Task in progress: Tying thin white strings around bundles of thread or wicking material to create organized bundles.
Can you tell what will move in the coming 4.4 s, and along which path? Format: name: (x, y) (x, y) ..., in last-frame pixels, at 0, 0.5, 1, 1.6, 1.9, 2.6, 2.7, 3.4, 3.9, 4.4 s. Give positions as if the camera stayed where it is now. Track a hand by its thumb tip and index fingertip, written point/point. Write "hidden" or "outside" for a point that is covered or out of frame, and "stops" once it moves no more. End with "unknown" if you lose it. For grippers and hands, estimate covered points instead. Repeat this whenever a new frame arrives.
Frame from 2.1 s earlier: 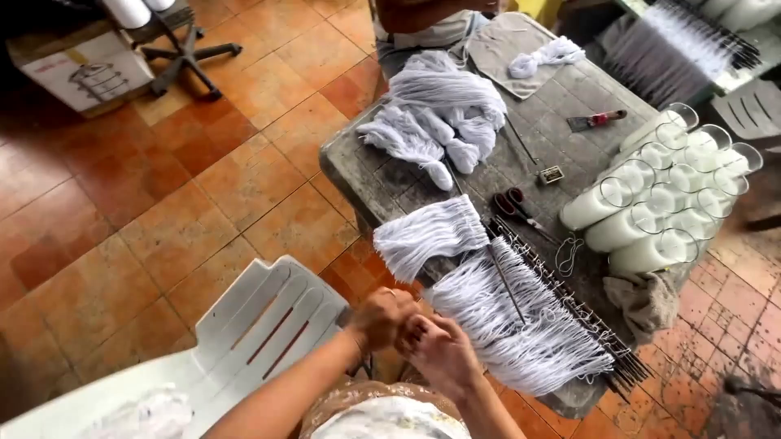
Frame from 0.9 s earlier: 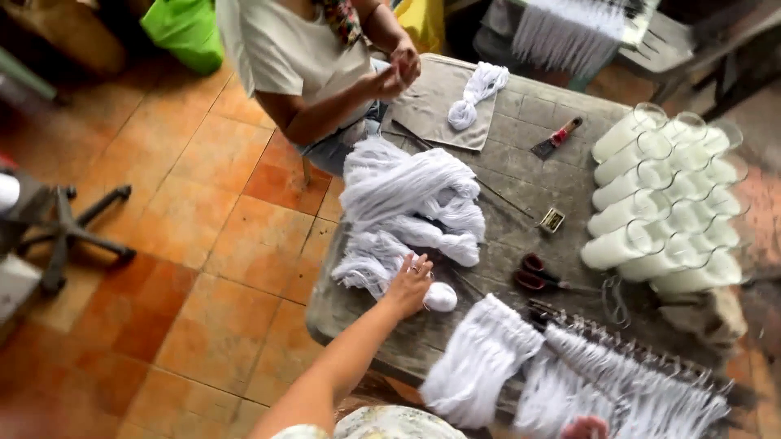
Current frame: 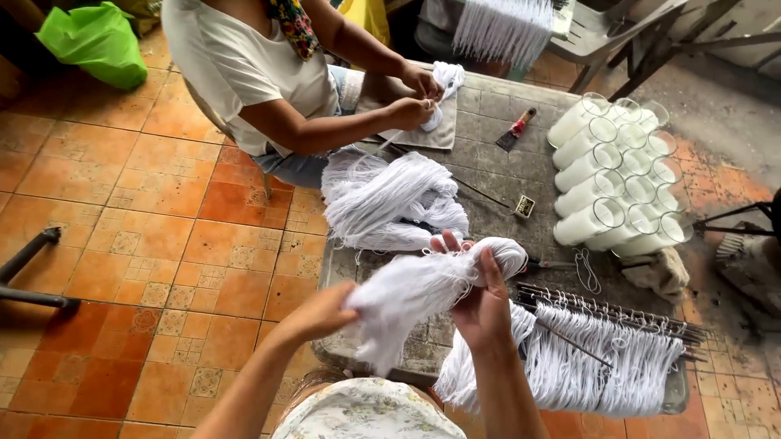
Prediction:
knotted white thread bundle: (433, 287) (420, 270) (242, 242) (166, 228) (157, 206) outside outside outside outside (22, 27)
thin white string: hidden hidden (185, 240) (119, 211) (108, 161) (14, 39) outside (13, 4) outside outside
left hand: (363, 320)/(369, 296) (399, 266)/(401, 259) (152, 238)/(174, 230) (75, 204)/(103, 204) (68, 138)/(85, 134) outside outside outside outside outside
right hand: (484, 252)/(461, 251) (462, 247)/(438, 245) (322, 218)/(305, 222) (277, 218)/(283, 219) (211, 223)/(253, 203) (89, 115)/(119, 118) (94, 120)/(127, 125) (84, 89)/(90, 106) (96, 72)/(96, 97) (125, 86)/(140, 103)

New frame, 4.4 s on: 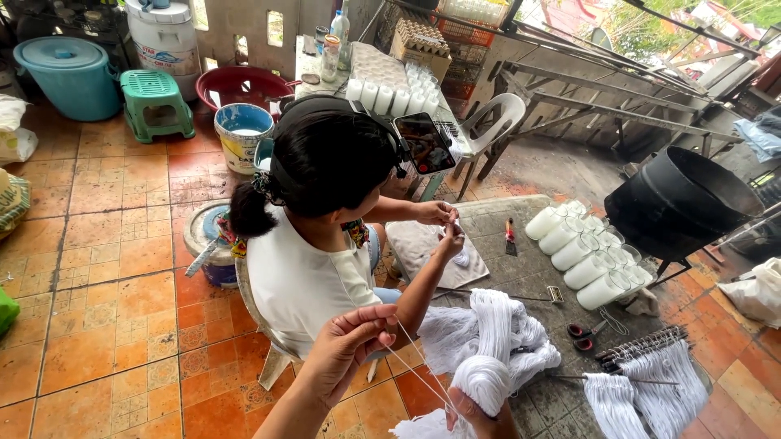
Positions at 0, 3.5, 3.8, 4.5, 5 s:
knotted white thread bundle: (464, 402) outside outside outside (558, 419)
thin white string: (416, 354) (592, 434) outside hidden hidden
left hand: (384, 320)/(395, 309) (558, 394)/(561, 382) outside/(648, 430) (620, 421)/(618, 408) (629, 393)/(624, 381)
right hand: (452, 391)/(452, 396) outside outside (611, 429)/(587, 435) (584, 394)/(570, 410)

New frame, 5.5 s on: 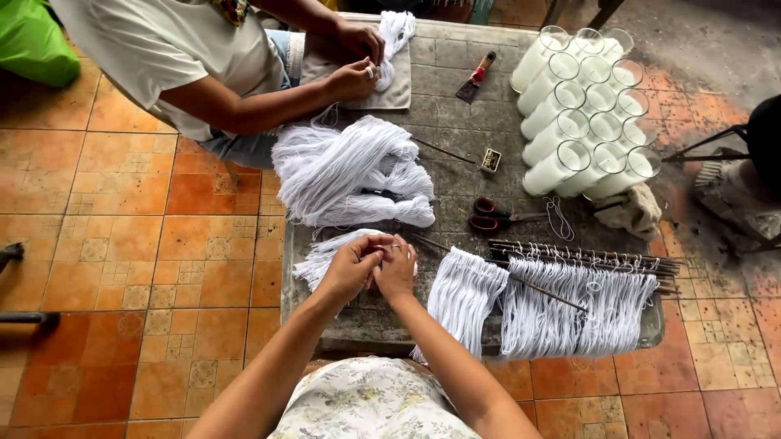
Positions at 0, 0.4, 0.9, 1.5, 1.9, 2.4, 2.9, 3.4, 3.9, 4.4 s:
knotted white thread bundle: (336, 254) (353, 260) (348, 261) (350, 258) (333, 244) stops
thin white string: hidden hidden (202, 215) (307, 257) (324, 264) (360, 276) (403, 291) (381, 295) (368, 311) (365, 342)
left hand: (380, 255)/(390, 240) (322, 245)/(349, 227) (226, 206)/(240, 189) (366, 300)/(375, 287) (352, 288)/(364, 273) (409, 283)/(424, 289) (419, 279)/(426, 261) (348, 292)/(354, 280) (330, 303)/(335, 293) (351, 314)/(346, 302)
right hand: (376, 264)/(380, 244) (377, 268)/(390, 243) (391, 258)/(393, 239) (396, 272)/(389, 256) (404, 347)/(404, 328) (406, 293)/(410, 282) (428, 293)/(420, 303) (468, 271)/(460, 267) (474, 302)/(466, 293) (424, 346)/(414, 345)

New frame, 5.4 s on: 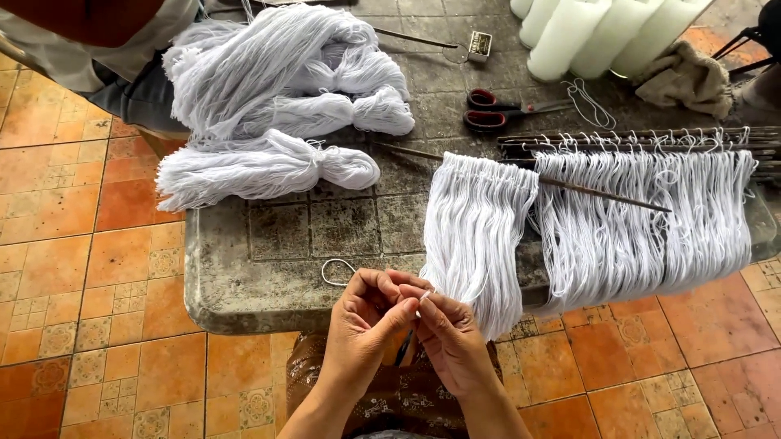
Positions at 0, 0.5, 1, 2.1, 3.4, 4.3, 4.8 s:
thin white string: (348, 274) (352, 272) (397, 276) (353, 246) (304, 230) (305, 270) (253, 296)
left hand: (413, 302)/(394, 297) (415, 299)/(396, 297) (329, 302)/(333, 293) (310, 235)/(316, 233) (225, 257)/(236, 274) (280, 258)/(295, 252) (303, 275)/(311, 271)
right hand: (421, 303)/(396, 288) (422, 303)/(397, 295) (507, 242)/(494, 238) (351, 279)/(358, 208) (361, 228)/(368, 228) (298, 275)/(292, 264) (299, 290)/(302, 288)

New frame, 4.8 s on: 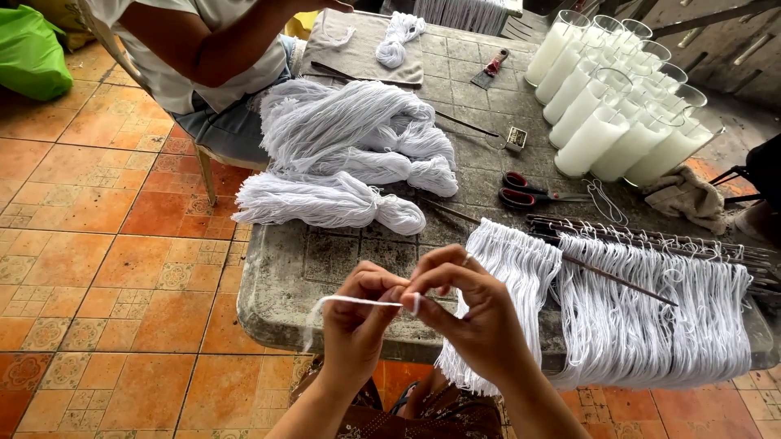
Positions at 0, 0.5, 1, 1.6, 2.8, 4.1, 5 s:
thin white string: (362, 301) (386, 327) (430, 312) (439, 309) (428, 313) (425, 304) (418, 295)
left hand: (403, 293)/(405, 292) (424, 294)/(428, 283) (427, 290)/(421, 227) (443, 303)/(439, 297) (429, 304)/(423, 311) (415, 301)/(415, 305) (400, 286)/(406, 293)
right hand: (405, 302)/(408, 301) (433, 296)/(428, 292) (445, 274)/(443, 271) (449, 284)/(449, 282) (442, 299)/(441, 299) (433, 296)/(438, 313) (436, 302)/(424, 300)

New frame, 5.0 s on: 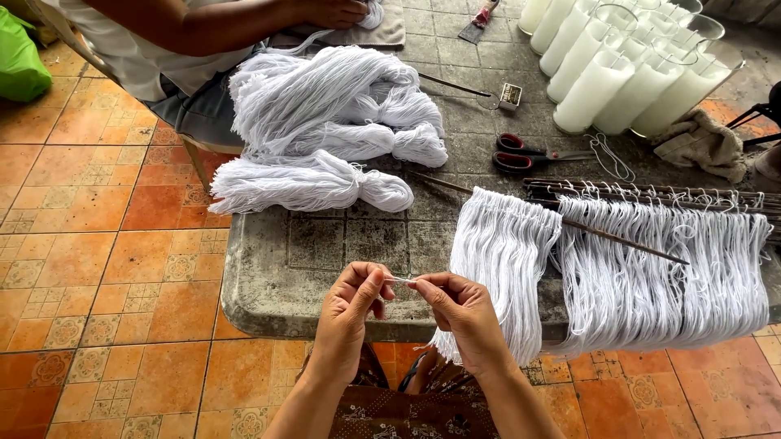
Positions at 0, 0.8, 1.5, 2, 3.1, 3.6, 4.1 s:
knotted white thread bundle: (311, 184) (311, 184) (311, 184) (313, 189) (285, 199) stops
thin white string: (400, 280) (405, 332) (423, 293) (501, 247) hidden hidden hidden
left hand: (378, 274)/(387, 280) (390, 281)/(384, 274) (413, 308)/(408, 305) (364, 214)/(355, 192) (360, 232)/(348, 203) stops
right hand: (421, 286)/(410, 284) (388, 288)/(393, 295) (461, 245)/(453, 243) (544, 226)/(510, 216) (384, 212)/(385, 208) (373, 208)/(378, 207) (374, 209)/(374, 204)

